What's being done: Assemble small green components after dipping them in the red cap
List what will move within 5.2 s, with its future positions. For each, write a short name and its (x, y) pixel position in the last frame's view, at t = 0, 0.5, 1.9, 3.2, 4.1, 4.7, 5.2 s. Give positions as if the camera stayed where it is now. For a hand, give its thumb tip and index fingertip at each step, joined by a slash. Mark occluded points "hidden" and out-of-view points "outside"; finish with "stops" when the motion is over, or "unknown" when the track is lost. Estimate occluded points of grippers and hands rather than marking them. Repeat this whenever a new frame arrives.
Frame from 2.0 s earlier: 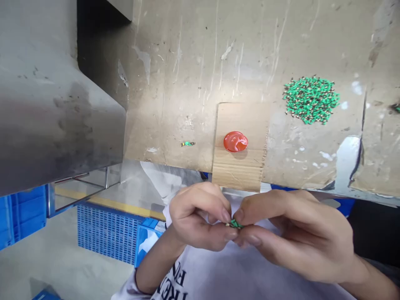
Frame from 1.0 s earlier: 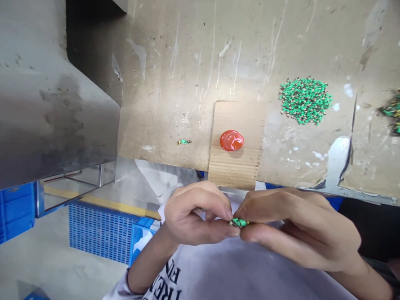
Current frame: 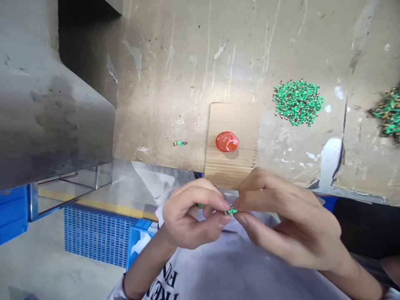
green and gold toy figure body: (231, 212) (231, 211) hidden (194, 154) stops
tiny green component: hidden hidden (230, 178) (253, 209) (369, 20) hidden hidden
handful of green and gold parts: (200, 205) hidden (184, 179) (217, 203) (182, 187) hidden hidden
left hand: (245, 227)/(230, 213) (243, 223)/(232, 211) (205, 170)/(207, 169) (256, 205)/(248, 218) (183, 163)/(200, 166) (196, 168)/(207, 165) (211, 168)/(219, 178)
right hand: (235, 216)/(234, 220) (235, 210)/(237, 220) (229, 177)/(236, 186) (252, 212)/(250, 212) (372, 21)/(360, 28) (319, 107)/(316, 107) (316, 118)/(313, 126)

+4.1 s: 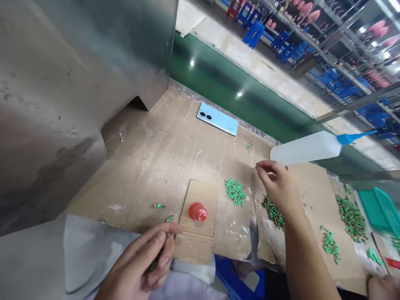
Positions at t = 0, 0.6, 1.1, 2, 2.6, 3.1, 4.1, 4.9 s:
green and gold toy figure body: hidden (176, 242) hidden hidden (184, 238) (186, 250) (189, 252) (191, 257)
tiny green component: hidden (246, 195) (247, 202) (201, 253) (213, 221) (209, 220) (208, 219) (212, 250)
handful of green and gold parts: (154, 263) hidden hidden (179, 260) hidden hidden hidden hidden
left hand: (165, 231)/(175, 235) (179, 238)/(188, 236) (189, 239)/(192, 251) (198, 245)/(197, 259) (187, 237)/(195, 237) (190, 250)/(195, 249) (192, 246)/(194, 245) (193, 250)/(197, 243)
right hand: (256, 169)/(254, 168) (246, 198)/(245, 197) (246, 207)/(245, 211) (202, 253)/(201, 262) (213, 222)/(215, 224) (208, 220)/(211, 223) (208, 220)/(210, 224) (209, 251)/(212, 259)

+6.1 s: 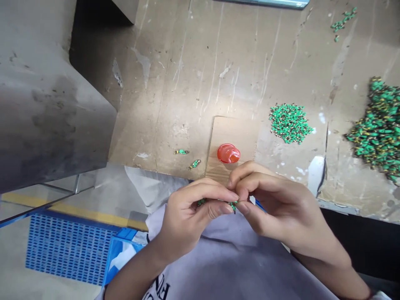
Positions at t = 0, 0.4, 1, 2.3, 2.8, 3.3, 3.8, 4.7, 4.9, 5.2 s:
green and gold toy figure body: (233, 206) (233, 208) (229, 210) (224, 222) (222, 226) (228, 228) (224, 235) (233, 228) (231, 224) (227, 211)
left hand: (237, 207)/(242, 203) (239, 207)/(241, 204) (228, 209)/(227, 207) (226, 231)/(218, 218) (229, 229)/(219, 227) (239, 251)/(216, 231) (233, 245)/(219, 237) (237, 232)/(234, 227) (228, 225)/(230, 225) (226, 208)/(231, 215)
right hand: (230, 203)/(239, 209) (231, 206)/(240, 213) (236, 213)/(229, 213) (229, 233)/(220, 229) (232, 229)/(227, 237) (233, 230)/(229, 235) (231, 237)/(224, 241) (242, 236)/(227, 245) (239, 228)/(225, 238) (245, 225)/(226, 226)

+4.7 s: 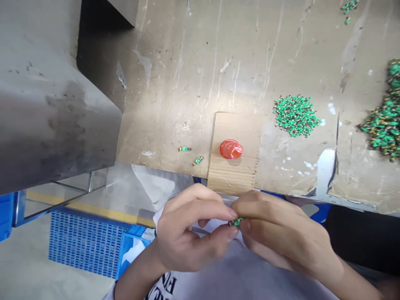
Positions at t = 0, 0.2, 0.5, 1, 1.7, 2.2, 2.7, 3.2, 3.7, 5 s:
green and gold toy figure body: (236, 223) (234, 219) (229, 206) hidden hidden hidden hidden hidden hidden hidden
green and gold toy figure body: hidden hidden hidden (183, 178) (202, 196) (217, 190) (220, 192) (205, 196) (204, 193) (200, 187)
tiny green component: hidden hidden hidden hidden (311, 117) (279, 150) (235, 196) (227, 196) (222, 190) (244, 152)
left hand: (239, 225)/(236, 220) (231, 219)/(232, 219) (229, 203)/(234, 209) (190, 180)/(188, 165) (205, 198)/(210, 198) (226, 192)/(231, 189) (236, 193)/(237, 201) (223, 197)/(226, 205) (220, 189)/(225, 197) (215, 185)/(218, 182)
right hand: (246, 231)/(230, 239) (243, 223)/(228, 232) (248, 219)/(228, 220) outside (317, 116)/(309, 120) (311, 144)/(318, 132) (240, 196)/(234, 199) (233, 200)/(224, 199) (228, 193)/(226, 197) (245, 155)/(245, 158)

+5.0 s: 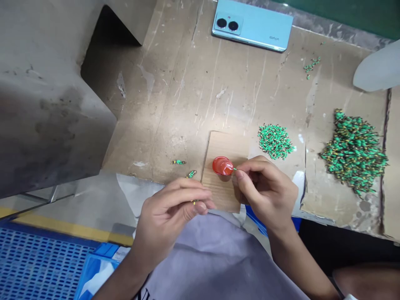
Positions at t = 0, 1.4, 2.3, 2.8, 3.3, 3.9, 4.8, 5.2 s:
green and gold toy figure body: (195, 203) (208, 205) (210, 201) (217, 206) (220, 211) (221, 216) (221, 218) (221, 226)
tiny green component: (235, 169) (235, 196) (249, 166) (244, 198) (223, 209) (223, 215) hidden hidden
left hand: (209, 201)/(212, 198) (214, 211)/(212, 197) (209, 204)/(215, 196) (218, 209)/(222, 198) (227, 215)/(224, 208) (226, 217)/(226, 213) (226, 222)/(220, 214) (229, 227)/(222, 228)
right hand: (236, 172)/(235, 175) (235, 194)/(235, 200) (251, 168)/(252, 172) (243, 194)/(243, 196) (224, 206)/(224, 212) (223, 210)/(221, 217) (224, 214)/(223, 224) (226, 226)/(223, 231)

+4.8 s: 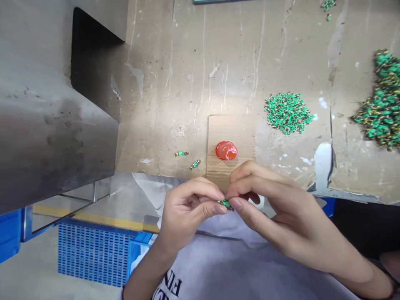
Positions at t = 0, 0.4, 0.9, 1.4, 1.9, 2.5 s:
green and gold toy figure body: (226, 203) (226, 212) (229, 215) (229, 217) (228, 221) (234, 218)
left hand: (232, 207)/(224, 200) (236, 212)/(227, 213) (233, 217)/(225, 219) (233, 228)/(222, 220) (222, 210)/(221, 221) (243, 227)/(236, 213)
right hand: (228, 200)/(227, 209) (231, 211)/(228, 216) (228, 219)/(230, 230) (226, 220)/(235, 233) (230, 225)/(226, 228) (242, 221)/(230, 230)

